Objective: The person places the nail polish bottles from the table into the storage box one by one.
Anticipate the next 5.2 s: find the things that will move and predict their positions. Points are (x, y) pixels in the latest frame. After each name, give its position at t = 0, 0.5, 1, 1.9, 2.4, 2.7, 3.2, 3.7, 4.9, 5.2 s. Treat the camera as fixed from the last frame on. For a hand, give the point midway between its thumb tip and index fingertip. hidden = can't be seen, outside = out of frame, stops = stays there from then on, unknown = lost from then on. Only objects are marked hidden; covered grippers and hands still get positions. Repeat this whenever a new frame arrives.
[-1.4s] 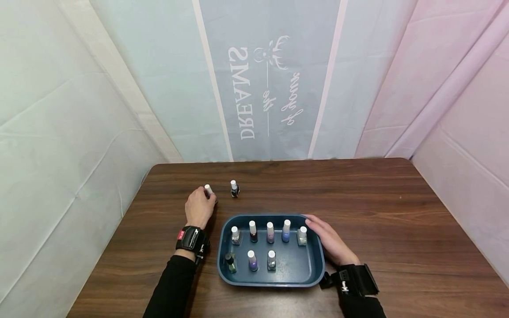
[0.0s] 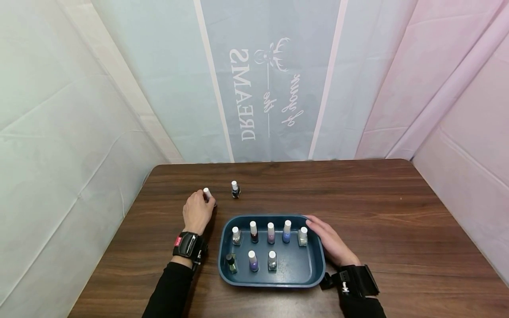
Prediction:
purple nail polish bottle with white cap: (209, 196) (209, 197) (212, 197) (216, 199) (216, 201) (217, 202) (220, 204) (223, 207) (239, 219) (243, 222)
left hand: (211, 202) (210, 202) (213, 203) (218, 205) (218, 208) (219, 209) (221, 211) (224, 215) (241, 225) (246, 229)

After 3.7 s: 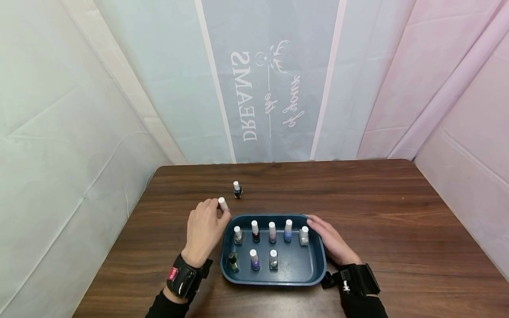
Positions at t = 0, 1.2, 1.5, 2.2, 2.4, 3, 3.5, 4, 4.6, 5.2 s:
purple nail polish bottle with white cap: (224, 207) (240, 218) (244, 221) (255, 228) (258, 229) (269, 233) (280, 240) (287, 245) (293, 249) (294, 249)
left hand: (226, 214) (242, 224) (247, 228) (259, 235) (262, 236) (273, 242) (286, 247) (293, 253) (298, 255) (298, 254)

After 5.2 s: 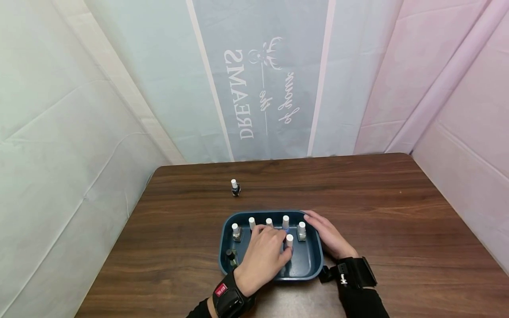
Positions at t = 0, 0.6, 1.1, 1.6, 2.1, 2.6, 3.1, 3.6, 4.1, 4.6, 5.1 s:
left hand: (294, 249) (293, 252) (294, 254) (295, 253) (293, 254) (292, 252) (293, 253) (291, 253) (283, 249) (266, 232) (250, 212)

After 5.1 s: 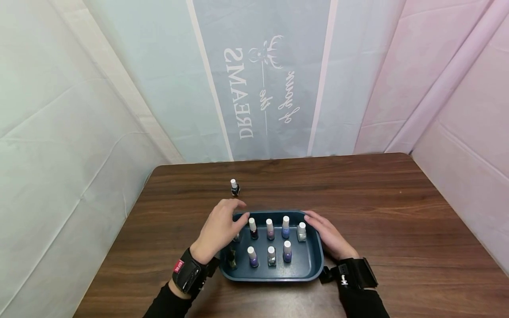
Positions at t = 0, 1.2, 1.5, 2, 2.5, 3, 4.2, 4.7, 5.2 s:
left hand: (250, 213) (231, 188) (232, 187) (235, 186) stops

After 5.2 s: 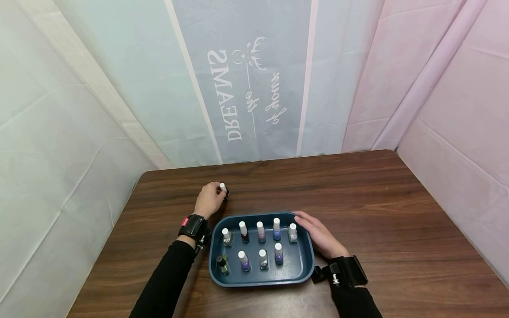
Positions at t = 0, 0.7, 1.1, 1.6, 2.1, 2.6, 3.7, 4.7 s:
black nail polish bottle with white cap: (224, 191) (224, 191) (223, 191) (224, 190) (225, 190) (229, 191) (241, 194) (251, 203)
left hand: (227, 192) (226, 192) (226, 192) (227, 191) (228, 192) (232, 193) (245, 197) (255, 204)

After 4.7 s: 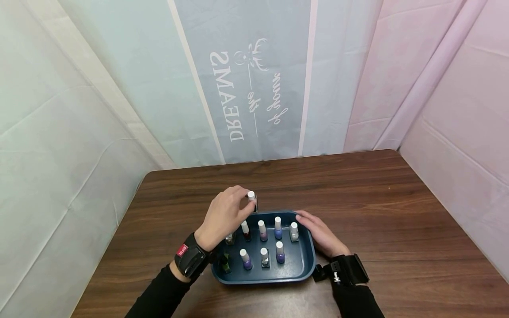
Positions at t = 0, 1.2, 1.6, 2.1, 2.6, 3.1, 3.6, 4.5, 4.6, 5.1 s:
black nail polish bottle with white cap: (252, 201) (269, 213) (273, 216) (279, 223) (288, 227) (294, 232) (296, 237) (300, 249) (301, 250) (300, 253)
left hand: (256, 203) (273, 213) (277, 217) (284, 223) (292, 228) (298, 233) (300, 238) (306, 250) (305, 251) (303, 256)

